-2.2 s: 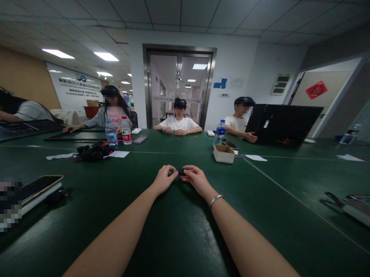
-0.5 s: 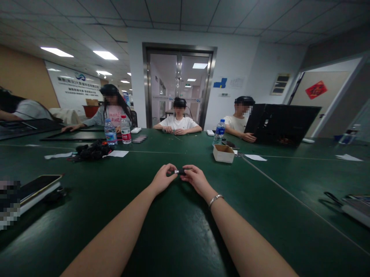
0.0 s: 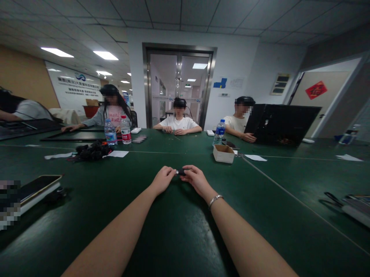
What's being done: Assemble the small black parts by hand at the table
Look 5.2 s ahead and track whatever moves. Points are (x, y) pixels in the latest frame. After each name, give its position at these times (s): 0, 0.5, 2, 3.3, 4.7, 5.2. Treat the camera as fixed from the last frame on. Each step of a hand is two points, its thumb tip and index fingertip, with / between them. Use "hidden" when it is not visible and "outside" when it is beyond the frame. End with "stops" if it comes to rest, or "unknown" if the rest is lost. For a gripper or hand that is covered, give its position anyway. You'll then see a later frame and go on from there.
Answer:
small black plug adapter: (180, 172) (180, 173) (181, 172) (180, 174) (201, 175) (274, 187)
left hand: (175, 169)/(175, 175) (176, 170)/(174, 178) (178, 172)/(176, 174) (177, 171)/(176, 175) (163, 180)/(162, 179) (72, 193)/(68, 186)
right hand: (184, 171)/(184, 168) (184, 171)/(183, 168) (184, 171)/(184, 168) (180, 174)/(183, 170) (199, 173)/(198, 177) (262, 183)/(269, 185)

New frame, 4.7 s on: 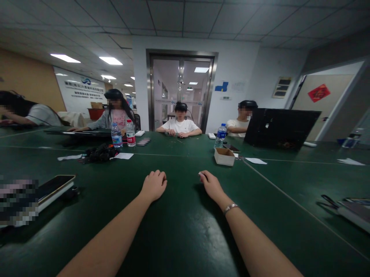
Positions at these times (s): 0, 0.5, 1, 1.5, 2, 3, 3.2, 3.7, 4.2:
small black plug adapter: (202, 177) (272, 191) (269, 190) (262, 192) (265, 192) hidden hidden hidden hidden
small black plug adapter: (70, 194) hidden hidden hidden hidden (142, 174) (142, 174) (142, 174) hidden
left hand: (167, 181)/(166, 180) (86, 192)/(82, 185) (85, 194)/(82, 189) (104, 188)/(103, 187) (137, 176)/(136, 174) (143, 176)/(143, 174) (143, 176)/(143, 174) (144, 176)/(143, 174) (157, 176)/(157, 175)
right hand: (200, 175)/(200, 178) (261, 185)/(268, 187) (267, 182)/(263, 189) (264, 183)/(259, 189) (265, 184)/(262, 191) (266, 191)/(271, 197) (266, 190)/(272, 196) (266, 191)/(272, 199) (239, 180)/(241, 179)

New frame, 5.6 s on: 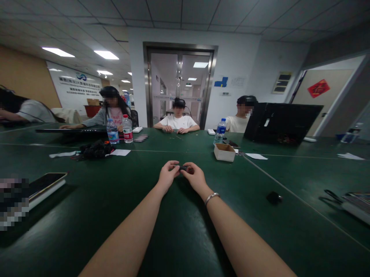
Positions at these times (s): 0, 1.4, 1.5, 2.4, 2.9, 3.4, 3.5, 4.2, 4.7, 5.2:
left hand: (181, 166)/(179, 164) (179, 165)/(179, 167) (179, 165)/(179, 167) (181, 168)/(180, 167) (180, 166)/(179, 173) (181, 167)/(179, 170) stops

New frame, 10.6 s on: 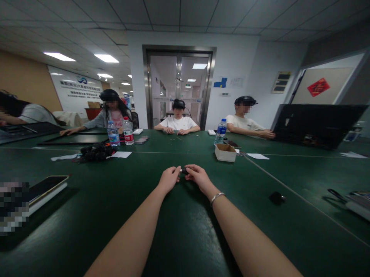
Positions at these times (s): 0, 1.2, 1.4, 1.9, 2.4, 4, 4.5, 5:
small black plug adapter: (277, 199) (277, 199) (277, 199) (277, 199) (277, 199) (174, 185) (170, 185) (171, 185)
left hand: (181, 167)/(180, 175) (181, 167)/(180, 168) (181, 167)/(180, 169) (179, 165)/(179, 173) (176, 161)/(182, 161) unknown
right hand: (186, 169)/(186, 167) (187, 169)/(187, 167) (187, 169)/(186, 167) (186, 171)/(185, 168) (184, 167)/(185, 166) (176, 188)/(175, 184) (169, 190)/(167, 186) (168, 190)/(167, 185)

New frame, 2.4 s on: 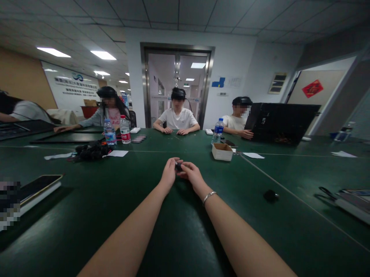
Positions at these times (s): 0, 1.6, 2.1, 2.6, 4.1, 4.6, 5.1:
small black plug adapter: (271, 196) (170, 184) (166, 184) (167, 184) (169, 182) (169, 182) (175, 179)
small black plug adapter: (179, 167) hidden hidden hidden (55, 196) stops
right hand: (181, 166)/(182, 164) (172, 186)/(171, 183) (165, 189)/(163, 185) (165, 189)/(163, 184) (168, 186)/(165, 184) (168, 186)/(164, 184) (172, 182)/(170, 175)

